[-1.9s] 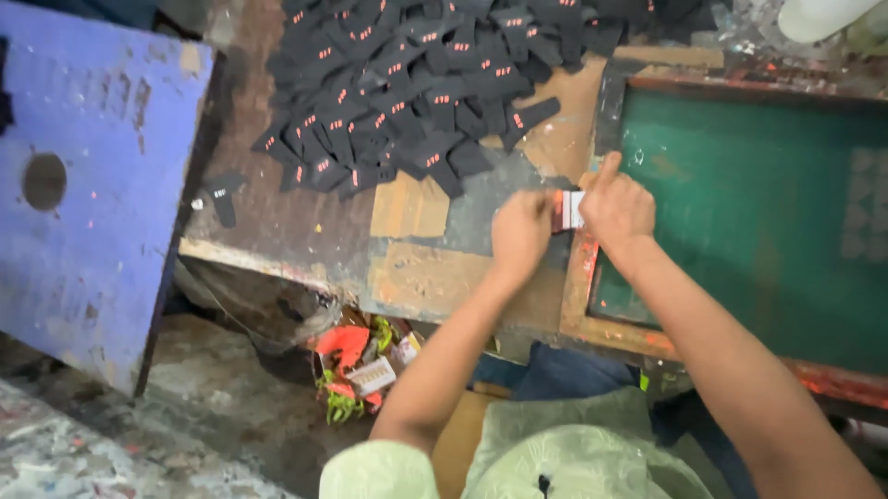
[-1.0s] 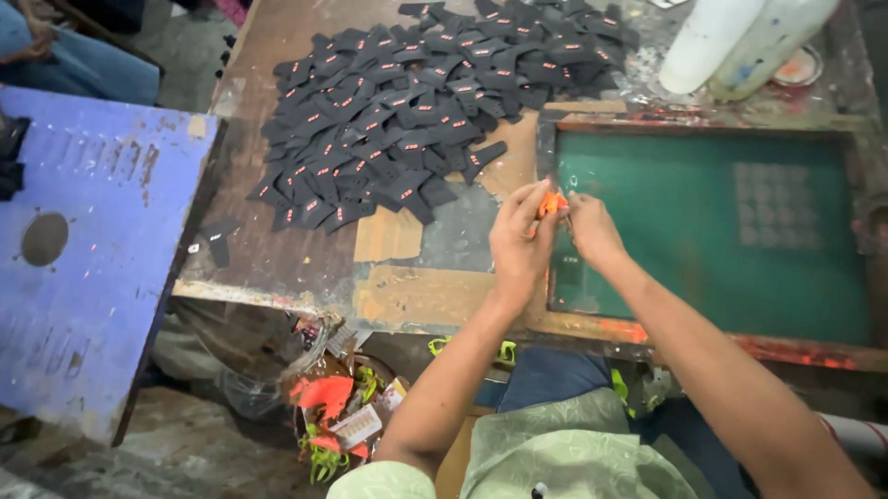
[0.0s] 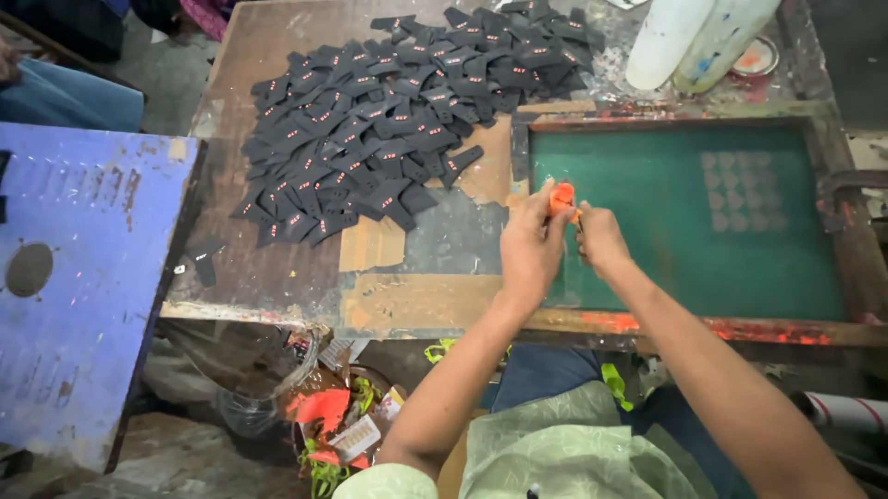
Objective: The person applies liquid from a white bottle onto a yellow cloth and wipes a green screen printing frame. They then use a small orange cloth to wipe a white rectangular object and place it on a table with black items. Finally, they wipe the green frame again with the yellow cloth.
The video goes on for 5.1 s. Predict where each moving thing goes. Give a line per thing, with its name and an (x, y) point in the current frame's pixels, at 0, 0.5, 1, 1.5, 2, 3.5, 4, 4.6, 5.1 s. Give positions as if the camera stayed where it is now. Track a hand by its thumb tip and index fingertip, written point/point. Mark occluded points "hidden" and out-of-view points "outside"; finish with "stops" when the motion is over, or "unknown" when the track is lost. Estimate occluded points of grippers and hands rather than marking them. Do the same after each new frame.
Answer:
small white and red rectangular squeegee card: (577, 222) (577, 222) (573, 225) (582, 249) (577, 246) (514, 220) (523, 214) (512, 213) (515, 214)
small orange cloth: (561, 198) (558, 210) (560, 213) (558, 220) (542, 223) (470, 231) hidden hidden hidden
left hand: (568, 211)/(555, 188) (565, 211)/(557, 202) (566, 217)/(558, 201) (574, 235)/(564, 236) (532, 222)/(533, 205) (473, 226)/(467, 216) (512, 234)/(507, 218) (508, 237)/(505, 223) (510, 236)/(508, 226)
right hand: (584, 200)/(578, 228) (586, 210)/(585, 241) (586, 208)/(580, 238) (601, 201)/(602, 221) (567, 233)/(571, 250) (530, 196)/(547, 182) (525, 202)/(542, 172) stops

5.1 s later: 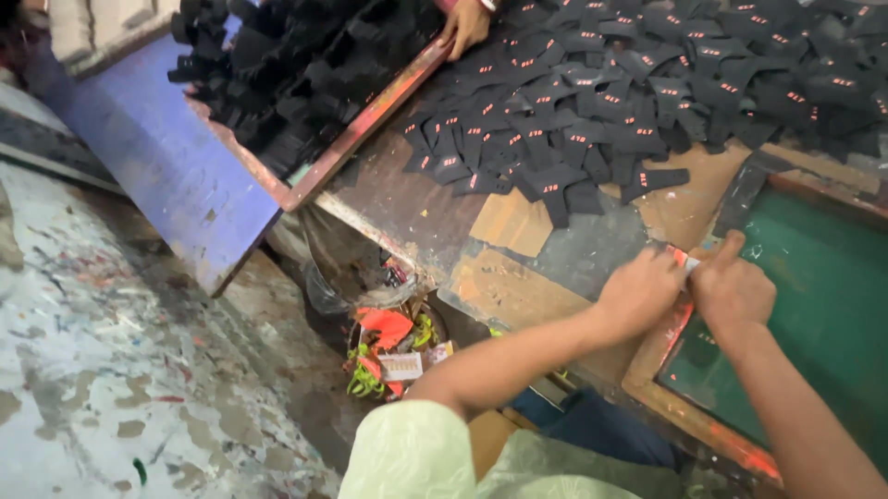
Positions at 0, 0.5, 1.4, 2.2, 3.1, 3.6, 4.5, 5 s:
left hand: (674, 293)/(677, 280) (682, 266)/(682, 259) (673, 289)/(687, 271) (668, 282)/(674, 273) (673, 277)/(678, 267) (680, 258)/(684, 251) (674, 283)/(678, 271) (673, 297)/(683, 279)

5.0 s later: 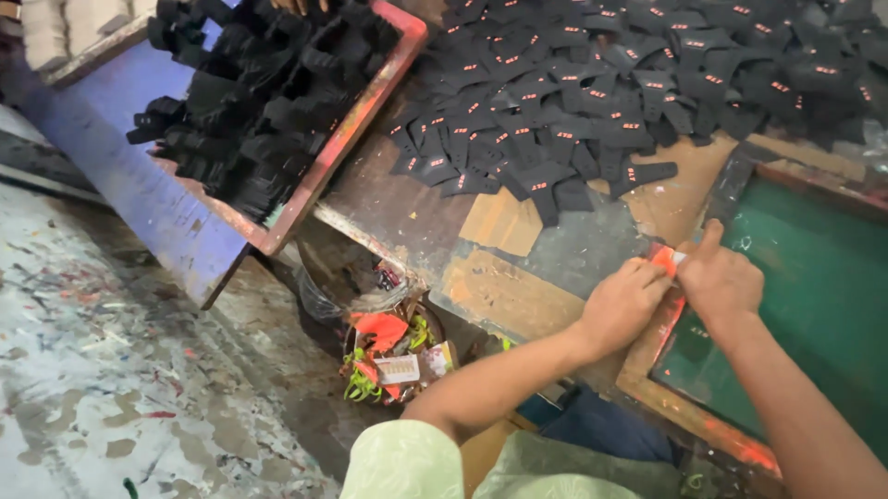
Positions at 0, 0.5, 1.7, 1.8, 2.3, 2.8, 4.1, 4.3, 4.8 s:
small orange cloth: hidden (651, 258) (675, 246) (677, 245) hidden hidden (676, 242) stops
left hand: (661, 296)/(670, 277) (654, 280)/(655, 270) (661, 270)/(666, 266) (665, 257)/(665, 253) (661, 277)/(662, 271) (660, 285)/(660, 279) (664, 263)/(662, 260) (659, 273)/(661, 262) (659, 256)/(661, 250)

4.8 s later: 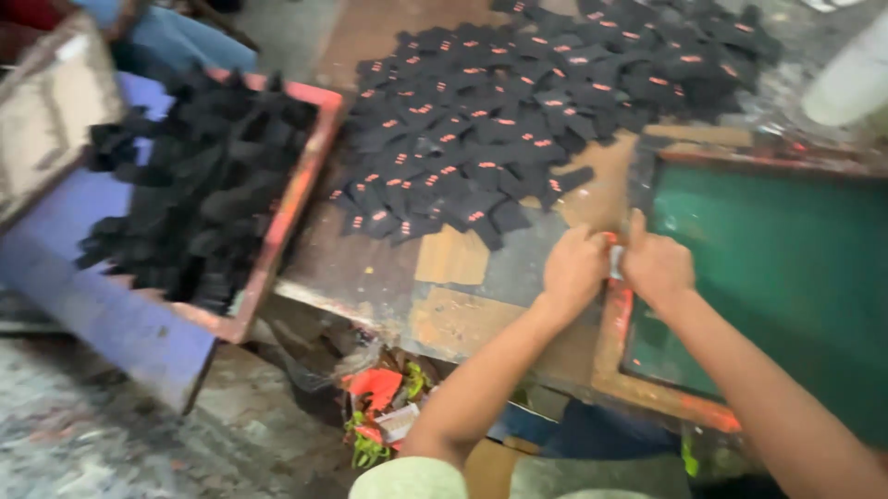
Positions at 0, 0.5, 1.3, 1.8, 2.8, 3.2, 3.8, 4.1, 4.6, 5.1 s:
small white and red rectangular squeegee card: (615, 259) (616, 267) (608, 265) (610, 264) (603, 257) (644, 243) (701, 291) (728, 298) (741, 309) (785, 349)
small orange cloth: (609, 240) hidden hidden hidden (604, 249) (618, 248) (690, 264) (728, 284) (748, 292) (801, 331)
left hand: (598, 255)/(599, 249) (604, 263)/(605, 257) (604, 280)/(606, 271) (600, 278)/(602, 273) (602, 267)/(603, 263) (602, 248)/(606, 232) (687, 270)/(690, 253) (717, 297)/(724, 263) (743, 293)/(741, 274) (785, 340)/(794, 309)
right hand: (625, 245)/(638, 213) (631, 247)/(645, 214) (632, 249)/(645, 216) (629, 248)/(642, 217) (614, 246)/(637, 212) (666, 232)/(667, 241) (716, 265)/(691, 305) (742, 267)/(719, 311) (751, 292)/(731, 330) (785, 318)/(774, 350)

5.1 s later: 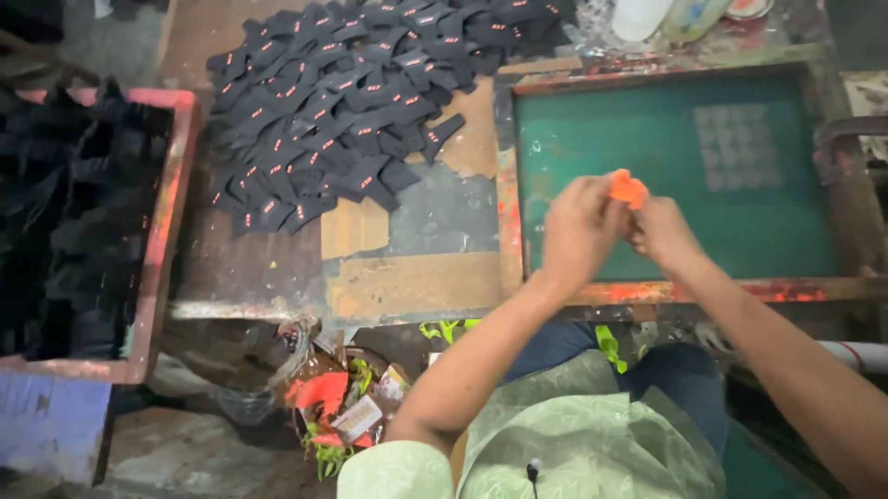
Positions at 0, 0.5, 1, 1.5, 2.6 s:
small white and red rectangular squeegee card: (634, 222) (701, 261) (690, 272) (675, 270) (749, 260)
small orange cloth: (627, 190) (688, 234) (689, 242) (713, 256) (628, 229)
left hand: (619, 201)/(618, 174) (679, 249)/(683, 210) (679, 247)/(688, 226) (702, 256)/(716, 237) (621, 229)/(627, 208)
right hand: (628, 197)/(627, 225) (705, 224)/(689, 252) (701, 241)/(684, 283) (695, 251)/(670, 287) (773, 241)/(744, 263)

